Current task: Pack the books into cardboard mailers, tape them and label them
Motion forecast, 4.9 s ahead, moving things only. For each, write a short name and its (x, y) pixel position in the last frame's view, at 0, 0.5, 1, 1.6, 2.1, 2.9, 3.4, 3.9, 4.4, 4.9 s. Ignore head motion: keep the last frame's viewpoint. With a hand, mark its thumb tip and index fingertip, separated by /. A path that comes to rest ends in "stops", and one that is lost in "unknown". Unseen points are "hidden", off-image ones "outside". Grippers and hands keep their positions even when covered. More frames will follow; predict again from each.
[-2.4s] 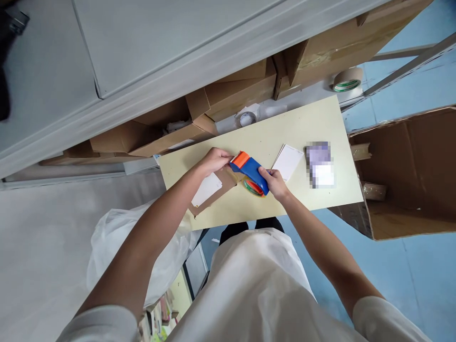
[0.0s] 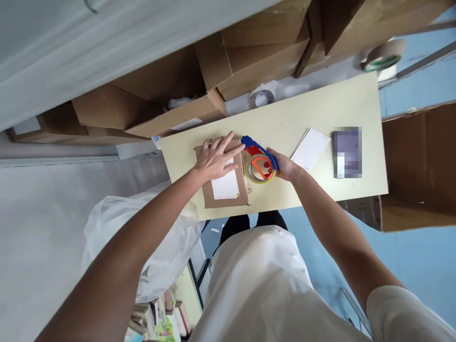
blue and orange tape dispenser: (259, 161) (259, 164) (267, 211) (262, 164) (263, 197) (260, 165) (263, 191) (252, 167) (268, 174) (276, 173)
small brown cardboard mailer: (223, 175) (224, 178) (226, 177) (218, 174) (219, 171) (221, 171) (215, 178) (210, 182) (213, 188) (212, 190)
left hand: (236, 164)/(243, 145) (239, 163)/(242, 145) (234, 156)/(231, 139) (224, 180)/(220, 149) (226, 176)/(215, 148) (226, 183)/(220, 138) (225, 186)/(192, 154) (231, 188)/(222, 155) (232, 200)/(232, 167) (230, 196)/(222, 164)
right hand: (266, 147)/(257, 156) (264, 180)/(262, 154) (272, 227)/(271, 198) (269, 178)/(260, 152) (266, 215)/(270, 186) (270, 181)/(264, 153) (266, 208)/(266, 182) (260, 175)/(249, 158) (270, 170)/(256, 169) (285, 177)/(263, 170)

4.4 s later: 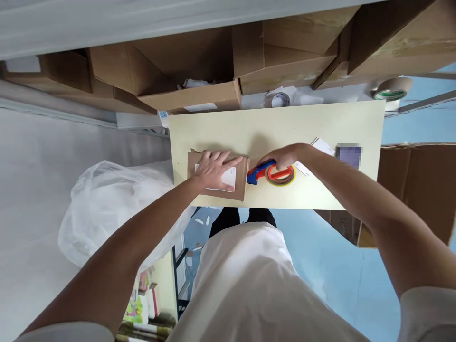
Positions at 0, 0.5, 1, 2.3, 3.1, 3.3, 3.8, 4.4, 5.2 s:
blue and orange tape dispenser: (271, 173) (283, 171) (285, 174) hidden hidden hidden hidden hidden hidden
small brown cardboard mailer: (218, 175) (218, 175) (219, 173) (228, 174) (235, 171) (236, 169) (234, 168) stops
white adhesive shipping label: (321, 148) (321, 148) (321, 148) (321, 148) (321, 148) (321, 148) (321, 148) (321, 148) (310, 159)
left hand: (233, 191)/(239, 159) (233, 186)/(231, 154) (196, 176)/(192, 168) (204, 200)/(205, 177) (211, 176)/(215, 179) (211, 172)/(216, 176) (203, 171)/(200, 162) (301, 196)/(302, 188) (301, 175)/(294, 170)
right hand: (275, 169)/(261, 166) (292, 176)/(272, 166) (312, 203)/(297, 170) (247, 204)/(261, 170) (256, 175)/(257, 174) (258, 170)/(258, 172) (262, 169)/(257, 167) (304, 176)/(305, 162) (314, 171)/(310, 173)

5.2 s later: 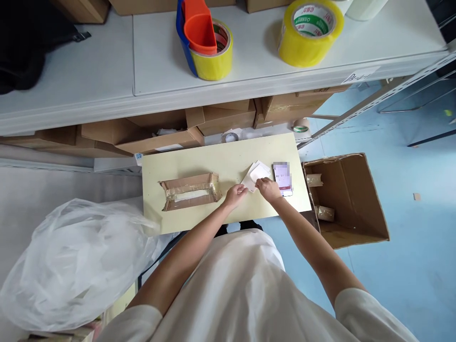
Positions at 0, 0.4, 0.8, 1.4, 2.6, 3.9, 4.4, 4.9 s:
white adhesive shipping label: (255, 176) (256, 173) (245, 167) (229, 162) (224, 158) (156, 223) (156, 223) (150, 216)
left hand: (247, 189)/(245, 186) (250, 176)/(248, 174) (243, 166)/(240, 164) (247, 172)/(246, 177) (230, 150)/(230, 152) (116, 276)/(135, 258) (125, 269)/(143, 257) (122, 266)/(138, 252)
right hand: (258, 185)/(257, 187) (253, 189)/(252, 193) (252, 188)/(258, 170) (246, 180)/(246, 182) (255, 182)/(248, 181) (141, 266)/(126, 262) (137, 270)/(121, 267) (139, 262)/(126, 260)

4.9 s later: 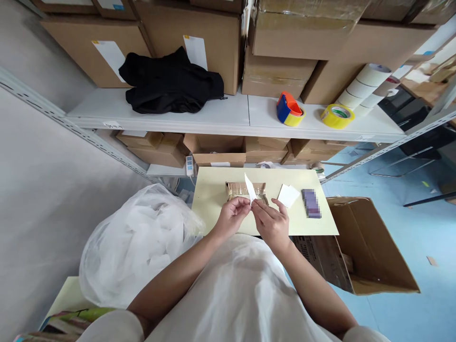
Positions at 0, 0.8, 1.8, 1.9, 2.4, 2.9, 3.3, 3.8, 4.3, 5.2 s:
white adhesive shipping label: (250, 189) (260, 186) (259, 185) (259, 185) (260, 186) (262, 194) (277, 189) (270, 203) (259, 195) (248, 200)
label backing paper: hidden hidden hidden hidden hidden (246, 187) (222, 164) (222, 147) hidden hidden
left hand: (251, 206)/(251, 205) (272, 197)/(269, 199) (278, 198)/(276, 202) (278, 199)/(277, 204) (273, 201)/(273, 206) (236, 187)/(233, 190) (213, 159)/(210, 161) (220, 150)/(219, 146) (254, 195)/(255, 196) (236, 198)/(235, 200)
right hand: (256, 209)/(249, 206) (275, 200)/(268, 196) (278, 201)/(275, 199) (279, 201)/(276, 199) (275, 199)/(271, 202) (278, 191)/(277, 196) (291, 197)/(291, 202) (280, 203)/(278, 206) (268, 199)/(266, 194) (261, 194)/(262, 199)

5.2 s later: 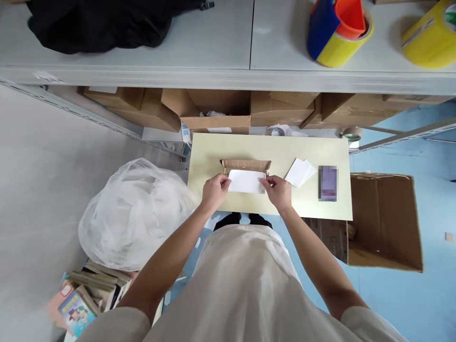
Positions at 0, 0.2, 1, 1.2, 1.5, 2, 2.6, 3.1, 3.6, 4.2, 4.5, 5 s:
small brown cardboard mailer: (245, 167) (245, 167) (245, 167) (245, 167) (245, 167) (245, 167) (248, 173) (257, 184) (330, 217) (353, 234) stops
white adhesive shipping label: (247, 181) (246, 175) (246, 175) (245, 174) (247, 175) (247, 175) (248, 174) (259, 188) (355, 229) (384, 245) (384, 245) hidden
left hand: (230, 181)/(229, 183) (230, 175)/(230, 174) (231, 176)/(233, 171) (245, 184)/(246, 168) (241, 182)/(239, 164) (227, 179)/(224, 161) (237, 175)/(231, 166) (249, 188)/(243, 176) (377, 232)/(377, 213) (409, 239)/(409, 219) (309, 216)/(306, 206) (193, 242)/(196, 232)
right hand: (261, 179)/(263, 184) (259, 172)/(260, 175) (263, 172)/(266, 163) (244, 182)/(250, 166) (247, 186)/(260, 167) (253, 194)/(266, 175) (264, 171)/(269, 172) (285, 201)/(288, 193) (417, 282)/(416, 274) outside (370, 222)/(357, 211) (217, 229)/(211, 224)

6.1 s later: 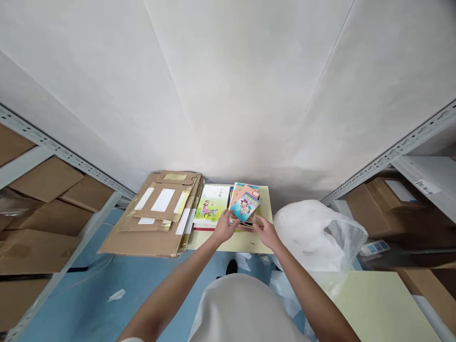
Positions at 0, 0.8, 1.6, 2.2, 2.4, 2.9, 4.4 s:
small blue cartoon book: (244, 206) (249, 214) outside outside outside outside outside
left hand: (238, 221)/(235, 213) (239, 217)/(236, 213) outside outside outside outside outside
right hand: (254, 226)/(253, 218) (253, 220)/(257, 215) outside outside outside outside unknown

